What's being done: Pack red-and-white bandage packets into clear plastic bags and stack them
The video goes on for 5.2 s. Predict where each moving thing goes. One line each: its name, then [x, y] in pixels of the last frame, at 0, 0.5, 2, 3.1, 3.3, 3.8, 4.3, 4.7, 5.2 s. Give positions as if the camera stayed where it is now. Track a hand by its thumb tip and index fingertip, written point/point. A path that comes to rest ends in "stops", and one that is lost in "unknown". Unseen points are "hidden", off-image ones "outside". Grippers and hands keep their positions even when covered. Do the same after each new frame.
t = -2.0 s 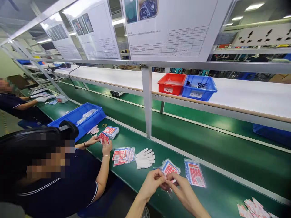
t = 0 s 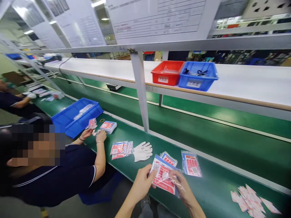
clear plastic bag with red-and-blue printed card: [164, 176] [163, 166] [137, 168] [142, 170] [142, 171] [142, 176] stops
left hand: [157, 169]/[158, 176] [155, 165]/[156, 163] [135, 166]/[137, 167] [135, 168]/[137, 168] [136, 168]/[138, 169] [138, 175]/[141, 174] [138, 177]/[142, 178] [138, 177]/[140, 175] [140, 177]/[142, 176]
right hand: [170, 176]/[169, 177] [227, 185]/[232, 193] [139, 165]/[141, 169] [152, 165]/[154, 169] [153, 167]/[154, 167] [153, 170]/[154, 176] [144, 174]/[145, 180] [142, 173]/[145, 180] [142, 172]/[144, 179]

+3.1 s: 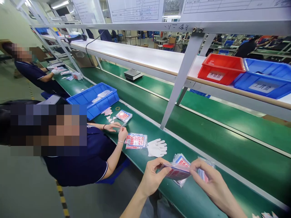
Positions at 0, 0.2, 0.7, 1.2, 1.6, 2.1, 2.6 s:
clear plastic bag with red-and-blue printed card: [177, 172] [180, 173] [187, 181] [190, 182] [187, 181] [189, 180] [187, 182]
left hand: [170, 168]/[171, 168] [174, 169]/[174, 170] [185, 180]/[185, 179] [187, 183]/[189, 184] [186, 182]/[187, 181] [188, 182]/[191, 182] [172, 170]/[173, 174]
right hand: [191, 169]/[191, 174] [192, 172]/[192, 172] [201, 178]/[201, 185] [194, 181]/[195, 188] [192, 179]/[195, 188] [191, 178]/[193, 186] [214, 170]/[217, 177]

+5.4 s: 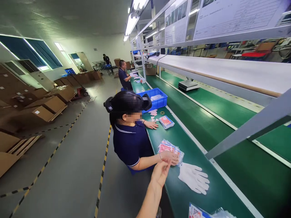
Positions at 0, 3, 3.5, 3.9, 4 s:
left hand: [167, 161]/[163, 158] outside unknown

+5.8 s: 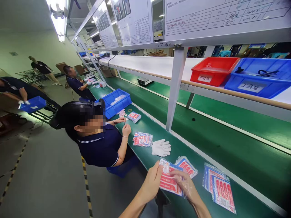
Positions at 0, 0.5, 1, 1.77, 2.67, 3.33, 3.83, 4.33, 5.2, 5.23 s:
clear plastic bag with red-and-blue printed card: [171, 179] [176, 180] [175, 179] [178, 179] [163, 163] [144, 156] [143, 157] [143, 158] [146, 164] [146, 164]
left hand: [163, 166]/[167, 171] [168, 169]/[170, 175] [167, 165]/[169, 173] [169, 164]/[172, 168] [150, 157]/[152, 154] [142, 159]/[143, 153] [141, 158]/[143, 157] [139, 158]/[140, 158] [142, 163]/[144, 165] [142, 163]/[144, 165]
right hand: [174, 175]/[170, 176] [175, 175]/[171, 178] [173, 175]/[170, 177] [179, 177]/[176, 180] unknown

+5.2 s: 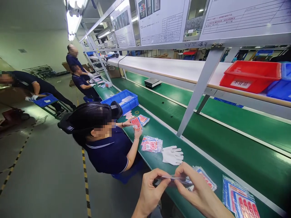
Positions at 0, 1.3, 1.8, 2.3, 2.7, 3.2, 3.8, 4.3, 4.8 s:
clear plastic bag with red-and-blue printed card: [174, 180] [175, 183] [224, 197] [249, 204] hidden hidden hidden hidden [251, 201]
left hand: [170, 179]/[171, 181] [164, 173]/[164, 176] [189, 190]/[185, 189] [196, 201]/[192, 205] [163, 170]/[164, 173] [136, 162]/[140, 174] [129, 157]/[133, 167] [143, 160]/[145, 174] [186, 194]/[183, 213]

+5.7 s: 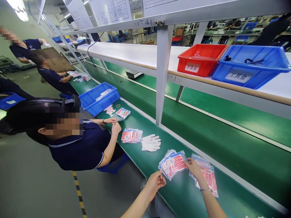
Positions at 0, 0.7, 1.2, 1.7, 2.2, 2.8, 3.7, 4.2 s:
clear plastic bag with red-and-blue printed card: [174, 164] [158, 168] [145, 177] [146, 177] [142, 171] [146, 171] [139, 168] [137, 171]
left hand: [162, 169]/[162, 178] [158, 163]/[158, 168] [147, 176]/[146, 179] [144, 178]/[146, 180] [141, 176]/[142, 180] [140, 168]/[142, 174] [125, 161]/[133, 166] [127, 170]/[133, 165]
right hand: [184, 159]/[185, 160] [157, 173]/[156, 169] unknown

